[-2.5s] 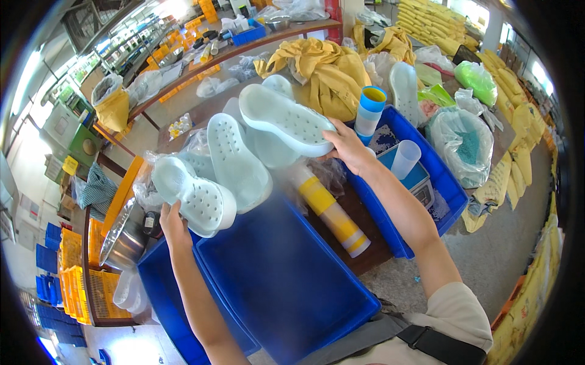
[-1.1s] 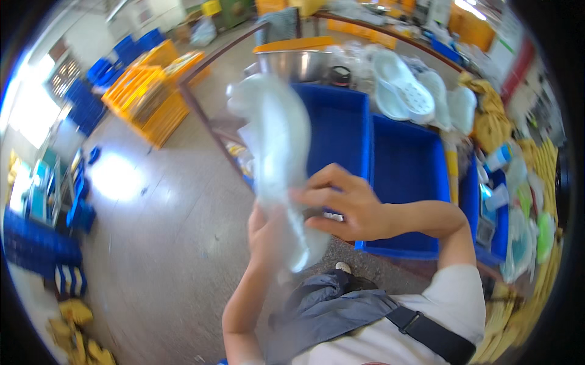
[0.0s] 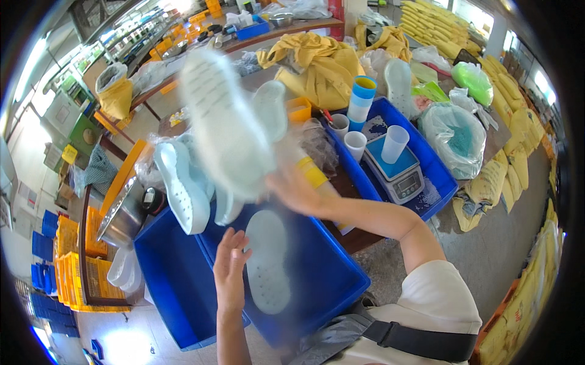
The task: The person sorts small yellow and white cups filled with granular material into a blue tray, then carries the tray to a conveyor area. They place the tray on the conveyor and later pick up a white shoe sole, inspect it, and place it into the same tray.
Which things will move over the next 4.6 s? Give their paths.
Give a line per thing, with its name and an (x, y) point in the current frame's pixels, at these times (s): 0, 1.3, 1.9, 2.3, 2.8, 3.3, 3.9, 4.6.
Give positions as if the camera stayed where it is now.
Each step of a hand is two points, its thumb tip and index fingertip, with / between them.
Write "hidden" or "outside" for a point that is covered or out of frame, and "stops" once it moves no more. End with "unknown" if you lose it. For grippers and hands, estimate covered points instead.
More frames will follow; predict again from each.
pale blue-white perforated shoe sole with ragged edge: (269, 111) (269, 111) (239, 92) (135, 335) (131, 363) (90, 333) (65, 251) (65, 188)
pale blue-white perforated shoe sole: (225, 124) (242, 222) (253, 225) (253, 225) (253, 225) hidden hidden hidden
pale blue-white perforated shoe sole: (228, 199) (243, 156) (243, 156) (243, 156) hidden hidden hidden hidden
left hand: (237, 251)/(232, 232) (258, 279)/(244, 269) (237, 331)/(230, 318) outside/(161, 363) (141, 364)/(145, 358) (97, 352)/(98, 339) (63, 266)/(69, 259) (64, 198)/(67, 197)
right hand: (268, 176)/(263, 149) (302, 123)/(298, 119) (264, 122)/(259, 116) (177, 348)/(151, 327) outside/(124, 363) (84, 318)/(82, 320) (64, 248)/(66, 244) (65, 186)/(66, 186)

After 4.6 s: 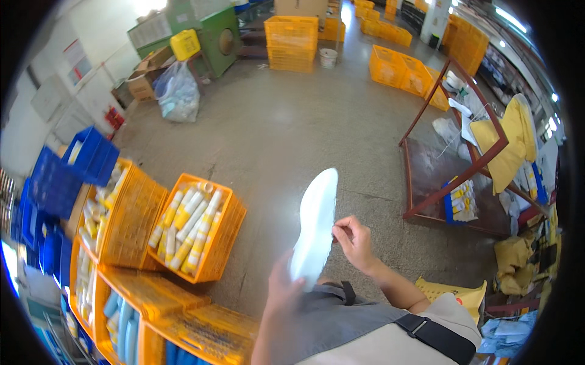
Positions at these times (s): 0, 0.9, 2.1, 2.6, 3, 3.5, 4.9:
pale blue-white perforated shoe sole with ragged edge: (314, 228) (246, 45) (248, 11) (255, 3) outside outside outside
left hand: (304, 276)/(291, 252) (240, 54)/(240, 56) (244, 15)/(243, 15) (252, 2)/(251, 3) outside outside outside
right hand: (333, 229)/(336, 229) (251, 39)/(251, 42) (251, 9)/(252, 10) (258, 4)/(259, 5) outside outside outside

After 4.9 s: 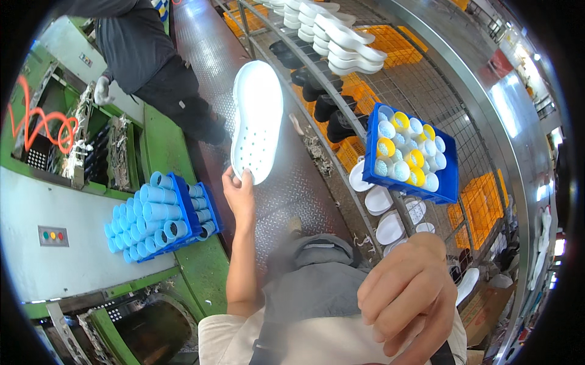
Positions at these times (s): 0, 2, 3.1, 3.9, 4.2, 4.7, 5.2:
pale blue-white perforated shoe sole with ragged edge: (257, 121) (232, 123) (250, 121) (263, 112) (268, 112) (316, 126) (409, 151)
left hand: (245, 171)/(238, 166) (233, 163)/(211, 158) (234, 159)/(239, 156) (249, 165)/(226, 150) (249, 165)/(229, 150) (280, 163)/(277, 153) (382, 144)/(376, 142)

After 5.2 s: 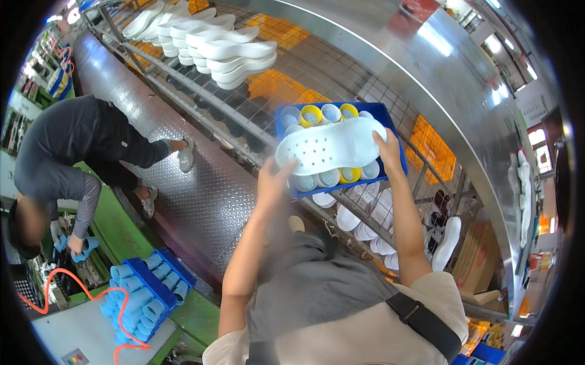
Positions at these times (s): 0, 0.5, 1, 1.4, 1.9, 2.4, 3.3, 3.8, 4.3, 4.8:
pale blue-white perforated shoe sole with ragged edge: (331, 147) (330, 143) (328, 145) (329, 145) (330, 148) (331, 150) (332, 151) (298, 185) (188, 201) (134, 110)
blue tray of granule-filled cups: (339, 149) (339, 149) (340, 147) (339, 145) (339, 146) (338, 148) (340, 151) (308, 180) (208, 190) (142, 101)
left hand: (293, 161)/(288, 157) (297, 146)/(282, 149) (296, 152)/(283, 155) (301, 153)/(283, 151) (298, 156)/(281, 154) (291, 152)/(286, 152) (299, 156)/(287, 158) (244, 194)/(238, 194) (149, 226)/(153, 212) (104, 134)/(111, 133)
right hand: (372, 132)/(374, 130) (397, 124)/(391, 127) (372, 123)/(361, 123) (369, 121)/(363, 121) (372, 134)/(368, 127) (370, 126)/(369, 122) (399, 131)/(394, 134) (388, 130)/(379, 133) (332, 118)/(325, 126) (253, 36)/(252, 47)

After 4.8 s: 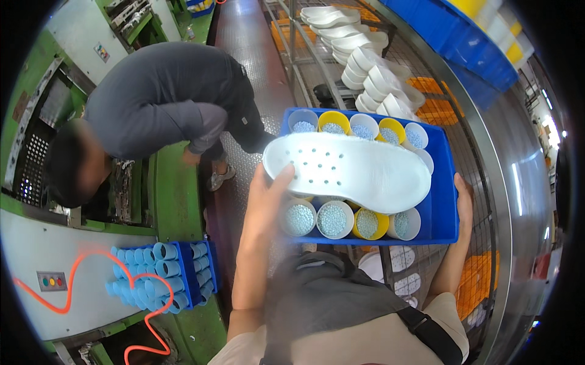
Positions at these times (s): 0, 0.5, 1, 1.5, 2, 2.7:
pale blue-white perforated shoe sole with ragged edge: (346, 171) (343, 85) (333, 122) (309, 157) (304, 159) (328, 158)
blue tray of granule-filled cups: (366, 177) (362, 103) (369, 118) (363, 151) (351, 149) (353, 142)
left hand: (292, 164)/(287, 153) (292, 73)/(288, 69) (247, 106)/(249, 105) (234, 155)/(228, 146) (230, 164)/(222, 157) (265, 153)/(249, 155)
right hand: (458, 174)/(446, 174) (461, 131)/(456, 139) (472, 138)/(464, 138) (446, 141)/(435, 147) (424, 137)/(414, 143) (432, 132)/(425, 132)

